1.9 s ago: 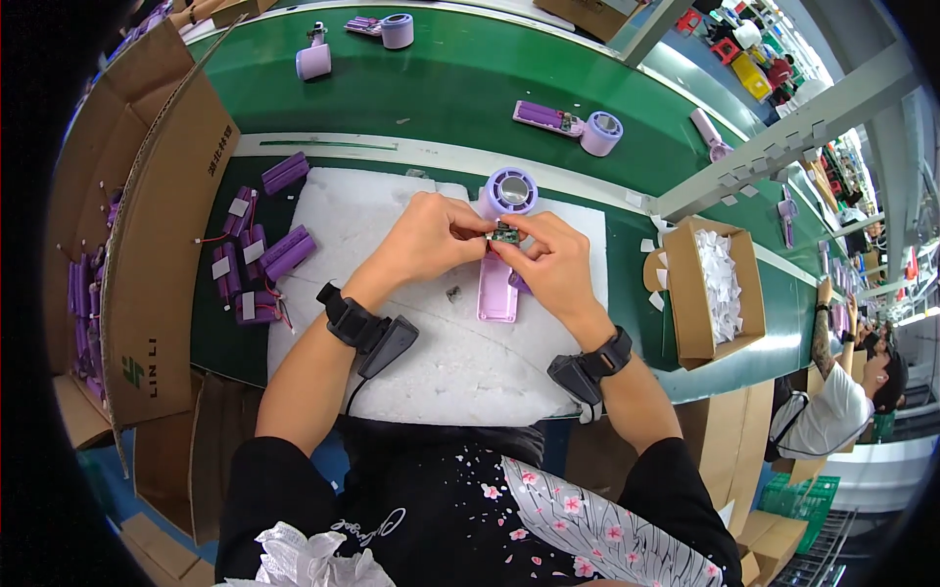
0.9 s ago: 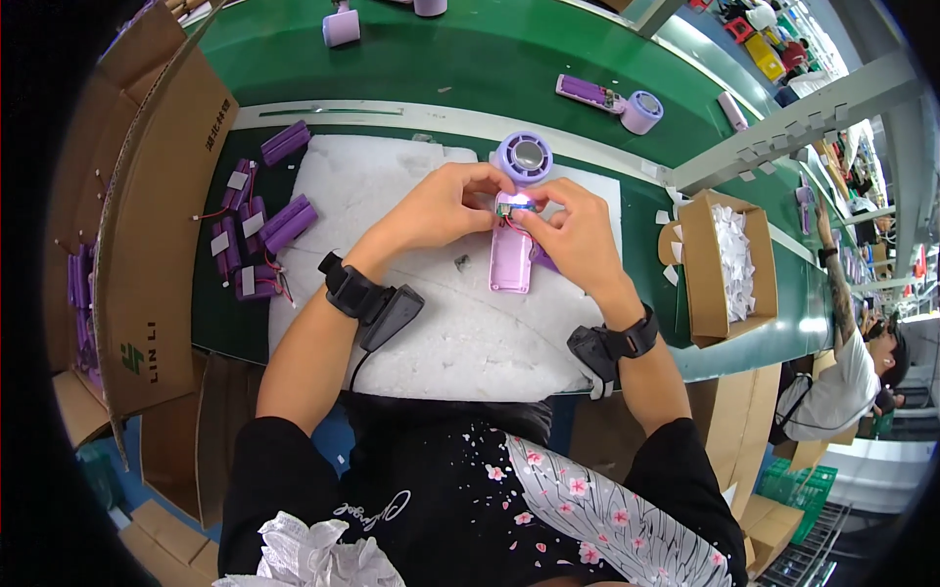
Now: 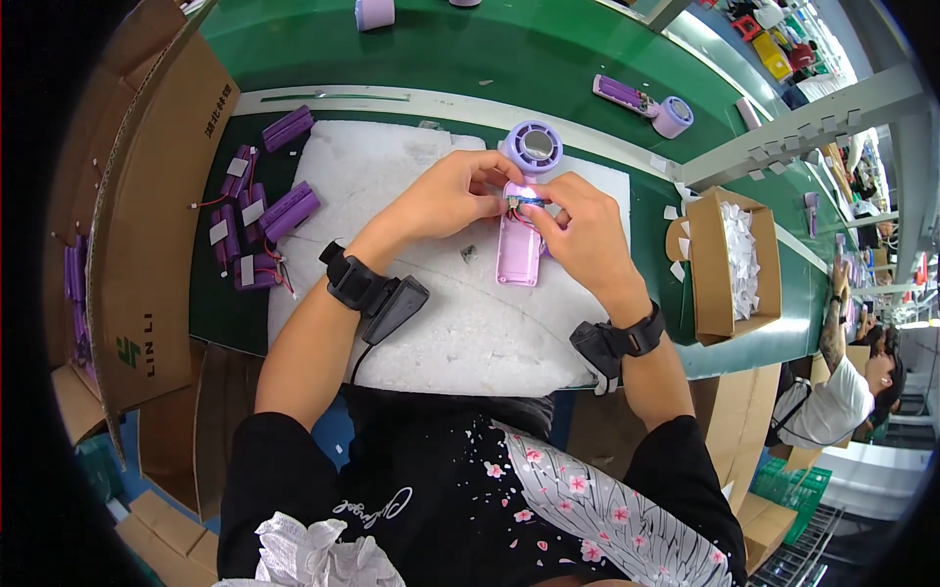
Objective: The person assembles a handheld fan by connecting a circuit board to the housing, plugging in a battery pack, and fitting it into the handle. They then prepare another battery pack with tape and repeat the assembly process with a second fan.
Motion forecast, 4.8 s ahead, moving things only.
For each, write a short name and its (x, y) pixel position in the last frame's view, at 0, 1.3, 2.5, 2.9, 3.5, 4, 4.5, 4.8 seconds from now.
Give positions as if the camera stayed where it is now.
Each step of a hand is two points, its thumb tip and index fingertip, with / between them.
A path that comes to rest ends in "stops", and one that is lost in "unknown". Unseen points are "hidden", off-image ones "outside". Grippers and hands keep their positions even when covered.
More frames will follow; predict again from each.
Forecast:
lilac handheld fan housing: (523, 205) (525, 205) (508, 176) (508, 176) (508, 176) (508, 176) (520, 175) (526, 170)
small green circuit board: (521, 203) (525, 204) (485, 187) (479, 184) (429, 152) (458, 170) (490, 191) (491, 192)
purple battery pack: (545, 247) hidden (566, 223) (651, 215) (570, 175) (520, 208) (534, 220) (532, 214)
left hand: (497, 208)/(518, 187) (502, 207)/(520, 190) (468, 201)/(491, 179) (459, 194)/(485, 172) (426, 165)/(437, 148) (439, 170)/(444, 158) (471, 192)/(490, 173) (478, 190)/(493, 172)
right hand: (528, 210)/(535, 192) (532, 209)/(534, 189) (505, 248)/(505, 222) (554, 238)/(514, 192) (506, 162)/(473, 158) (459, 252)/(461, 166) (488, 277)/(494, 217) (488, 270)/(498, 216)

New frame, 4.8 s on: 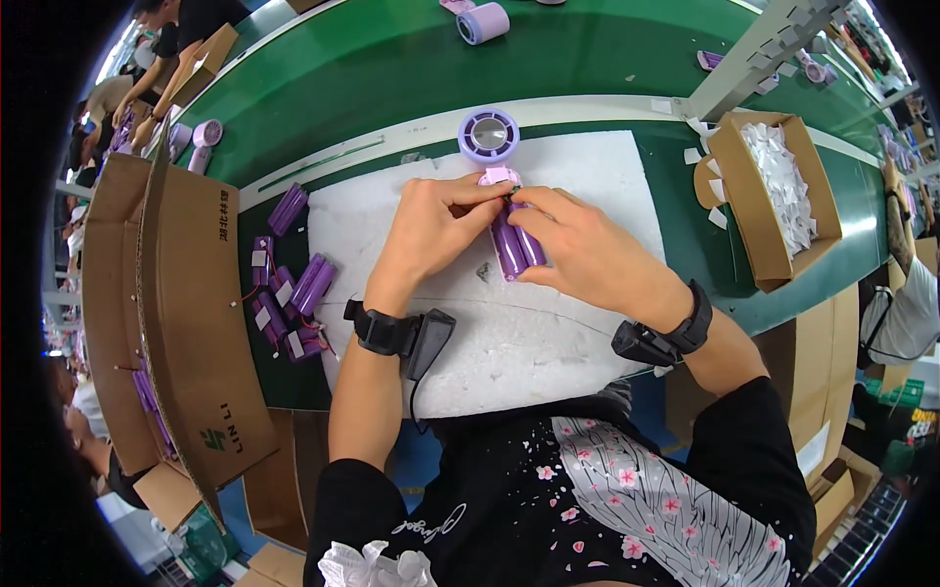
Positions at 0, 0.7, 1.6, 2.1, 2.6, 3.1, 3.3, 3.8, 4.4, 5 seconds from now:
lilac handheld fan housing: (502, 195) (509, 196) (489, 68) outside stops
purple battery pack: (519, 244) (524, 242) (505, 91) (558, 16) stops
lilac handheld fan housing: (480, 22) (480, 22) (480, 22) outside (526, 211) (529, 248) (543, 254) (526, 221) stops
purple battery pack: (288, 208) (288, 208) (288, 208) (288, 208) (288, 208) (288, 208) (310, 211) (346, 173) (557, 225) (547, 238)
left hand: (493, 202)/(502, 178) (507, 232)/(508, 183) (491, 157)/(466, 114) (529, 156)/(520, 127) (568, 184)/(549, 154) (569, 208)/(564, 174) (575, 195)/(576, 173) (552, 223)/(537, 213) (530, 232)/(526, 216) (521, 234)/(519, 211)
right hand: (527, 276)/(519, 223) (516, 228)/(522, 199) (521, 122)/(518, 80) (576, 7)/outside (569, 113)/(573, 97) (358, 188)/(339, 167) (352, 198)/(341, 178) (458, 123)/(436, 91) (546, 207)/(546, 192) (532, 228)/(533, 217)

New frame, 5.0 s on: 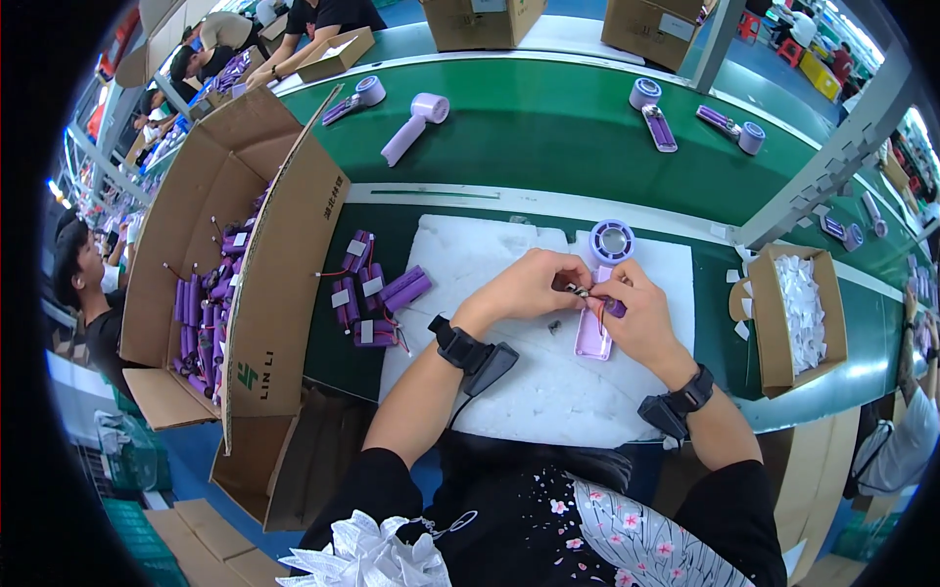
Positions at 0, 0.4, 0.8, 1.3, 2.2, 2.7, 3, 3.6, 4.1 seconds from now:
small green circuit board: (577, 289) (579, 290) (580, 292) (582, 299) (586, 295) (590, 283) (565, 274) stops
purple battery pack: (614, 305) (613, 307) (614, 309) (610, 311) (639, 295) (630, 302) (630, 295) (621, 298) (628, 293)
left hand: (582, 306)/(586, 287) (574, 301)/(588, 291) (571, 297)/(590, 293) (572, 300)/(590, 298) (597, 316)/(596, 303) (586, 287)/(586, 284) (565, 286)/(570, 279) (565, 282)/(568, 283) (558, 298)/(570, 270)
right hand: (592, 304)/(596, 295) (594, 307)/(602, 298) (594, 311)/(602, 302) (597, 313)/(602, 304) (623, 286)/(621, 274) (607, 293)/(609, 288) (591, 291)/(593, 286) (584, 296)/(586, 289) (587, 300)/(587, 291)

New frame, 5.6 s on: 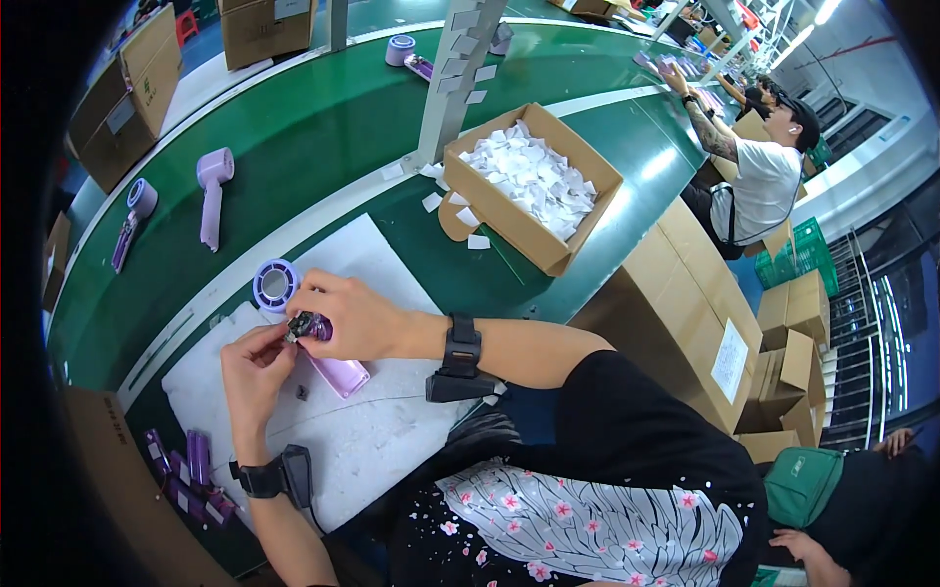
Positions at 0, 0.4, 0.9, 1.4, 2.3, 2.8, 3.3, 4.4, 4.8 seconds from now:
small green circuit board: (301, 326) (304, 327) (331, 316) (326, 315) (338, 319) (337, 317) (341, 314) (327, 309) (325, 309)
purple battery pack: (320, 329) (321, 327) (355, 312) (355, 297) (369, 302) stops
left hand: (288, 349)/(289, 328) (289, 350)/(291, 335) (314, 340)/(316, 320) (331, 336)/(317, 308) (339, 336)/(328, 306) (342, 333)/(329, 305) (341, 324)/(334, 298) (321, 329)/(331, 294) (320, 328)/(329, 293)
right hand: (307, 341)/(296, 316) (306, 343)/(296, 320) (332, 332)/(321, 308) (331, 314)/(332, 295) (347, 317)/(343, 300) (348, 317)/(340, 301) (350, 316)/(343, 298) (383, 290)/(378, 276) (384, 296)/(379, 287)

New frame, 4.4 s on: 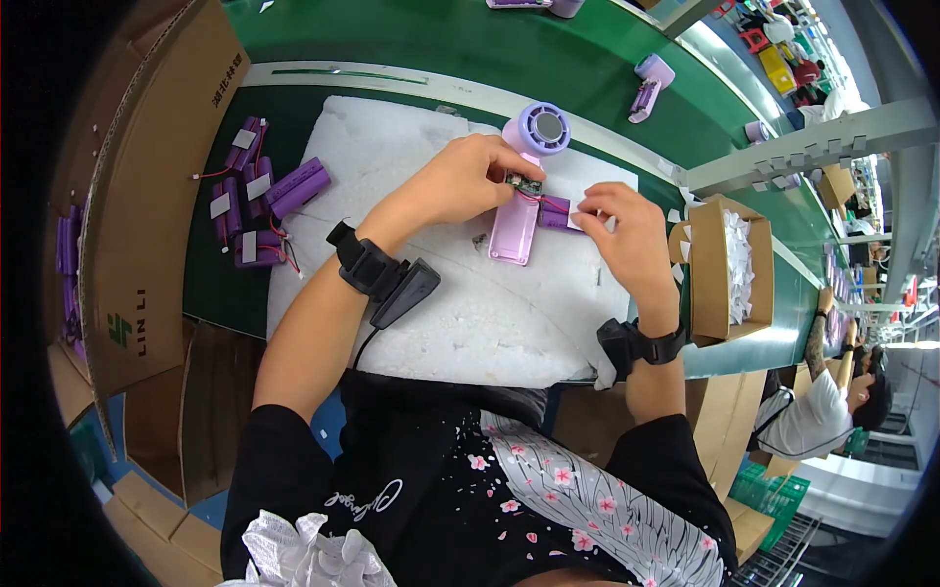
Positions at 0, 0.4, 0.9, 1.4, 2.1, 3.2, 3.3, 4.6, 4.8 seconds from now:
small green circuit board: (524, 185) (523, 183) (527, 183) (534, 185) (537, 187) (513, 178) (514, 178) (505, 179) (504, 182)
purple battery pack: (560, 214) (560, 213) (562, 213) (570, 213) (572, 213) (553, 222) (551, 222) (499, 223) (496, 223)
left hand: (503, 192)/(539, 178) (505, 191)/(538, 176) (506, 193)/(541, 176) (515, 192)/(549, 179) (519, 193)/(549, 179) (496, 190)/(513, 170) (497, 189)/(513, 168) (492, 188)/(508, 167) (491, 209)/(510, 174)
right hand: (581, 217)/(585, 204) (576, 222)/(578, 212) (579, 227)/(579, 219) (584, 229)/(585, 223) (584, 222)/(593, 215) (573, 270)/(541, 181) (566, 269)/(539, 182) (500, 263)/(521, 221) (497, 261)/(520, 206)

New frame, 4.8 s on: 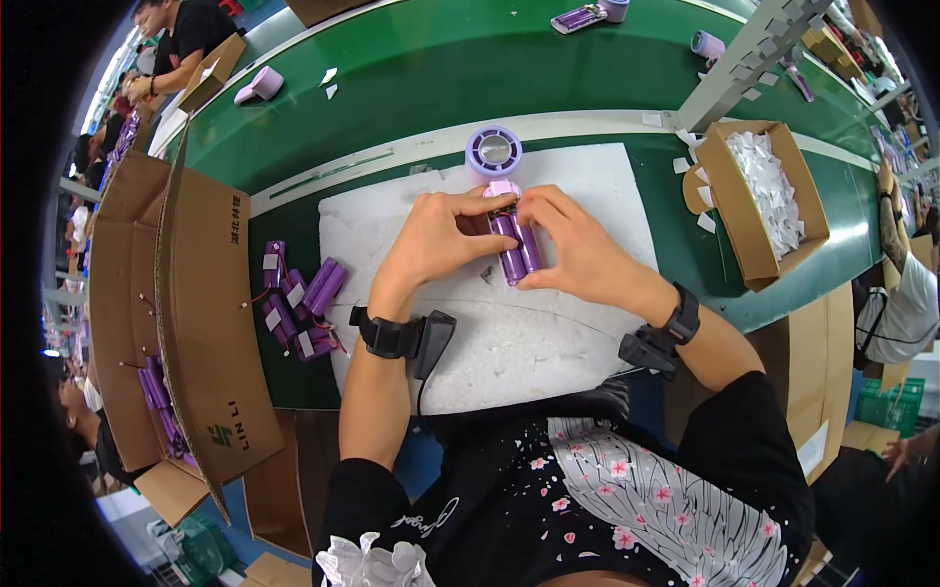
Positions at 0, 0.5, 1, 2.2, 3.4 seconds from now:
lilac handheld fan housing: (505, 205) (523, 212) (540, 212) (542, 35) (542, 35)
purple battery pack: (517, 247) (536, 254) (555, 248) (548, 52) (548, 52)
purple battery pack: (323, 286) (323, 286) (323, 286) (447, 121) (456, 133)
left hand: (503, 239)/(509, 199) (520, 252)/(524, 206) (541, 243)/(546, 197) (471, 150)/(467, 135) (461, 121)/(455, 117)
right hand: (526, 282)/(525, 227) (531, 239)/(529, 217) (554, 274)/(538, 233) (455, 106)/(444, 118) (469, 127)/(480, 121)

